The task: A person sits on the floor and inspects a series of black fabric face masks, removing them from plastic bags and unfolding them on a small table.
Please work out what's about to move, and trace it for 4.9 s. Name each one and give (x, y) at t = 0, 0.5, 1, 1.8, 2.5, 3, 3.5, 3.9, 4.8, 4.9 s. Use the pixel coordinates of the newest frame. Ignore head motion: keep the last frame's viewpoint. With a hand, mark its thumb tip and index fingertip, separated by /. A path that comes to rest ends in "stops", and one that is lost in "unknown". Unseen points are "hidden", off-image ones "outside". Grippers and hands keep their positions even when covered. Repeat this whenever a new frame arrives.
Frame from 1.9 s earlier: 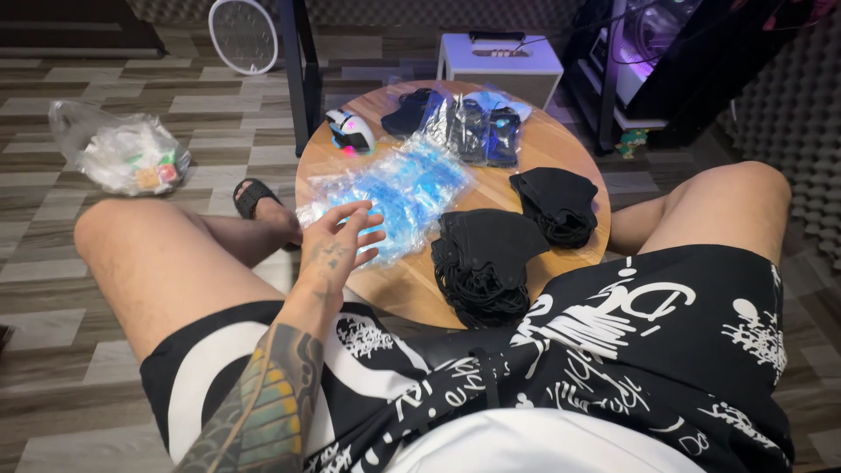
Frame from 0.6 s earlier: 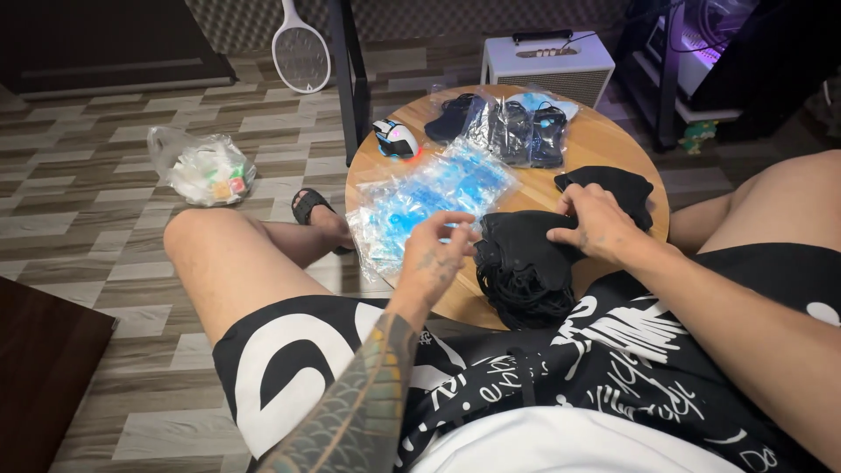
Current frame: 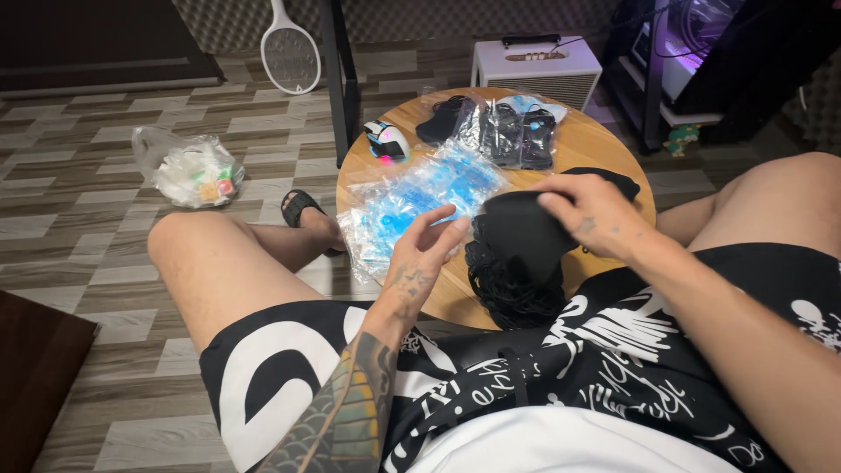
stack of black face masks: hidden hidden hidden hidden (458, 233) (457, 230) (422, 224) (425, 224) (448, 241) (447, 239)
black face mask: (523, 229) (419, 217) (436, 228) (429, 232) hidden hidden hidden hidden hidden hidden
black face mask: hidden (518, 241) (518, 241) (545, 232) (463, 230) hidden hidden hidden hidden hidden
black face mask: hidden hidden hidden hidden hidden hidden (515, 241) (528, 235) (456, 231) (455, 229)
left hand: (471, 222)/(457, 210) (409, 213)/(411, 227) (428, 218)/(426, 227) (418, 224)/(409, 227) (442, 222)/(449, 231) (454, 222)/(455, 232) (414, 218)/(408, 230) (419, 218)/(410, 228) (444, 233)/(446, 232) (442, 226)/(446, 228)
right hand: (545, 200)/(531, 194) (538, 214)/(540, 201) (545, 241)/(554, 216) (580, 209)/(576, 201) (490, 214)/(487, 195) (491, 210)/(488, 194) (542, 242)/(548, 220) (557, 227)/(560, 217) (476, 201)/(476, 193) (476, 201)/(477, 194)

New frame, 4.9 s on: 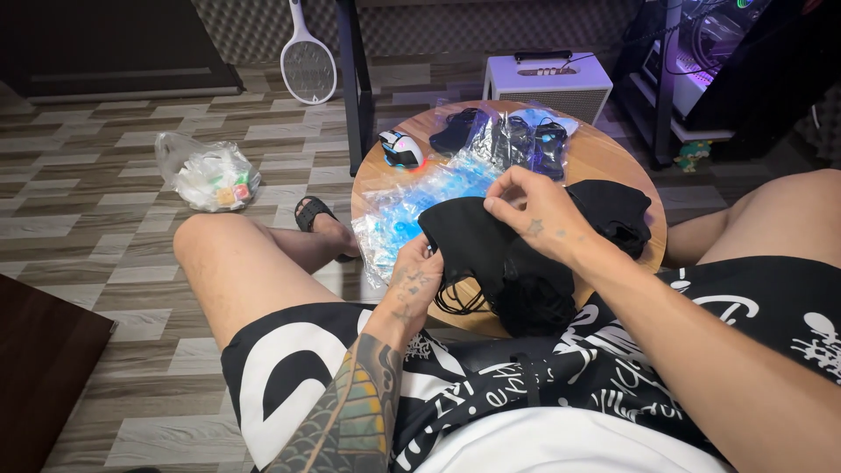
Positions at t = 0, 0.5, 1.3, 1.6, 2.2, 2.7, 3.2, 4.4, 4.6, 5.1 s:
stack of black face masks: (460, 244) (471, 240) (471, 238) (439, 224) (443, 225) (446, 230) (447, 233) (481, 237) (482, 237) (437, 225)
black face mask: hidden hidden hidden (526, 249) (526, 249) (541, 243) (493, 238) hidden hidden hidden
left hand: (456, 231)/(460, 234) (446, 212)/(453, 220) (459, 227)/(466, 234) (422, 220)/(427, 232) (425, 224)/(432, 236) (428, 228)/(434, 239) (441, 226)/(447, 237) (434, 204)/(453, 193) (432, 201)/(450, 192) (429, 221)/(431, 236)
right hand: (490, 208)/(491, 201) (490, 203)/(482, 195) (486, 197)/(474, 191) (527, 212)/(532, 200) (549, 245)/(555, 222) (567, 220)/(566, 216) (514, 207)/(508, 201) (500, 201)/(490, 202) (498, 202)/(487, 200) (528, 212)/(535, 206)

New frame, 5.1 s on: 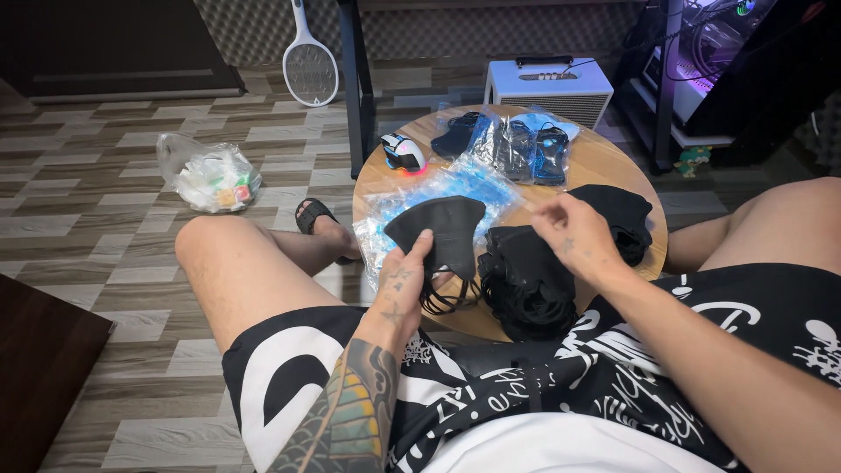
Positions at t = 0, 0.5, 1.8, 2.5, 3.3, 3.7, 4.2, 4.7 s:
stack of black face masks: (440, 231) (458, 236) (473, 250) (477, 246) (479, 252) (452, 239) stops
black face mask: (526, 256) (526, 256) (479, 245) hidden hidden hidden hidden hidden
left hand: (432, 228)/(434, 242) (448, 231)/(451, 245) (434, 200)/(462, 226) (422, 204)/(447, 199) (467, 228)/(474, 245) (434, 235)/(441, 252) (439, 234)/(448, 251) (440, 235)/(450, 253)
right hand: (531, 220)/(538, 214) (562, 244)/(569, 229) (499, 225)/(500, 215) (497, 212)/(486, 207) (492, 208)/(488, 205) (545, 245)/(551, 225) (549, 256)/(558, 227) (558, 244)/(569, 220)

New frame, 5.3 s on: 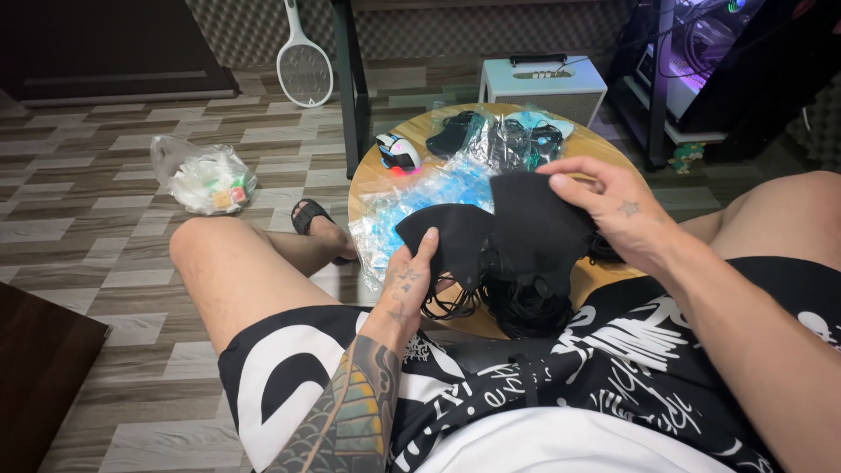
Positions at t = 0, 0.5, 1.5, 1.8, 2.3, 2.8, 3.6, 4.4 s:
stack of black face masks: (449, 236) (472, 250) (488, 251) (485, 247) (446, 236) (449, 234) (444, 232) (473, 247)
black face mask: (537, 223) (478, 245) hidden hidden hidden hidden hidden hidden
black face mask: hidden hidden hidden hidden (529, 255) (529, 255) (544, 234) (479, 243)
left hand: (433, 230)/(441, 248) (479, 238)/(484, 253) (441, 214)/(450, 208) (446, 206)/(469, 216) (438, 232)/(441, 248) (438, 231)/(444, 248) (435, 227)/(439, 245) (431, 198)/(454, 228)
right hand: (549, 183)/(545, 165) (487, 222)/(491, 213) (505, 213)/(494, 218) (500, 209)/(494, 214) (535, 223)/(541, 212) (551, 258)/(563, 229) (560, 203)/(554, 196) (493, 221)/(497, 211)

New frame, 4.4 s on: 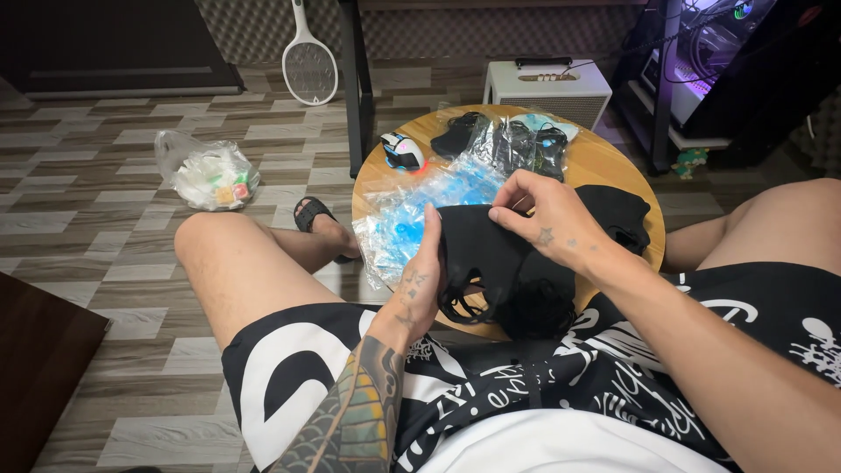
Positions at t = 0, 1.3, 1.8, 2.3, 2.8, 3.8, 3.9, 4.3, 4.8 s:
stack of black face masks: (477, 246) (481, 249) (475, 246) (457, 236) (458, 235) (448, 234) (446, 232) (471, 243) (478, 243)
black face mask: hidden hidden hidden (533, 255) (533, 255) (550, 221) (523, 227) (475, 238) hidden
left hand: (436, 196)/(458, 226) (424, 204)/(446, 200) (474, 234)/(472, 251) (450, 229)/(451, 247) (452, 230)/(454, 246) (444, 229)/(445, 245) (449, 229)/(450, 246) (480, 232)/(475, 244) (459, 212)/(479, 236)
right hand: (497, 220)/(501, 209) (498, 213)/(482, 207) (496, 199)/(482, 198) (551, 261)/(562, 232) (562, 255)/(571, 235) (586, 191)/(568, 182) (551, 194)/(536, 183) (499, 214)/(501, 204) (500, 213)/(498, 199)

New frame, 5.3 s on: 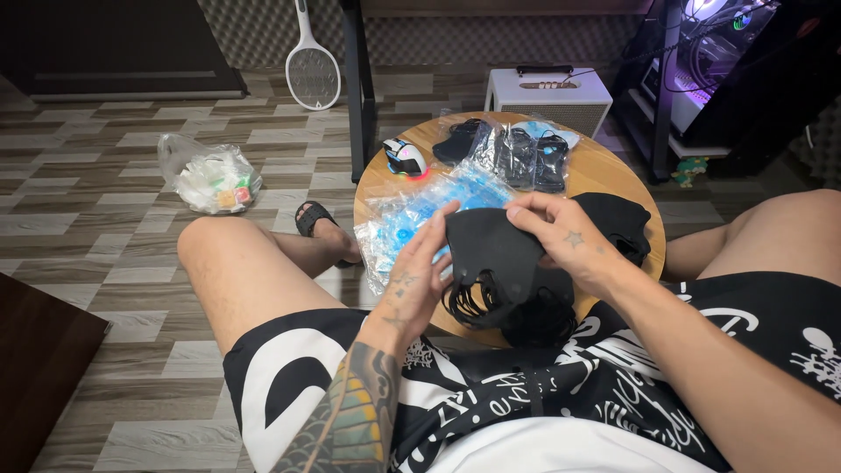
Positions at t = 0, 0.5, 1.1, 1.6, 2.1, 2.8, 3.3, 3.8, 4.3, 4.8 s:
stack of black face masks: (493, 250) (482, 252) (469, 244) (451, 237) (445, 238) (469, 253) (484, 245) (491, 256) (485, 255) (455, 241)
black face mask: hidden hidden hidden (532, 263) (544, 249) (475, 240) hidden hidden hidden hidden
left hand: (446, 212)/(461, 209) (425, 212)/(442, 207) (461, 237)/(462, 251) (443, 235)/(448, 246) (438, 234)/(444, 246) (469, 227)/(477, 243) (463, 229)/(473, 241) (442, 214)/(457, 206) (475, 240)/(478, 257) (439, 235)/(443, 249)
right hand: (511, 214)/(501, 216) (501, 221)/(484, 219) (513, 205)/(505, 200) (565, 265)/(575, 245) (584, 229)/(584, 224) (517, 221)/(515, 221) (506, 206)/(497, 205) (511, 219)/(494, 219) (507, 208)/(494, 209) (558, 266)/(568, 242)

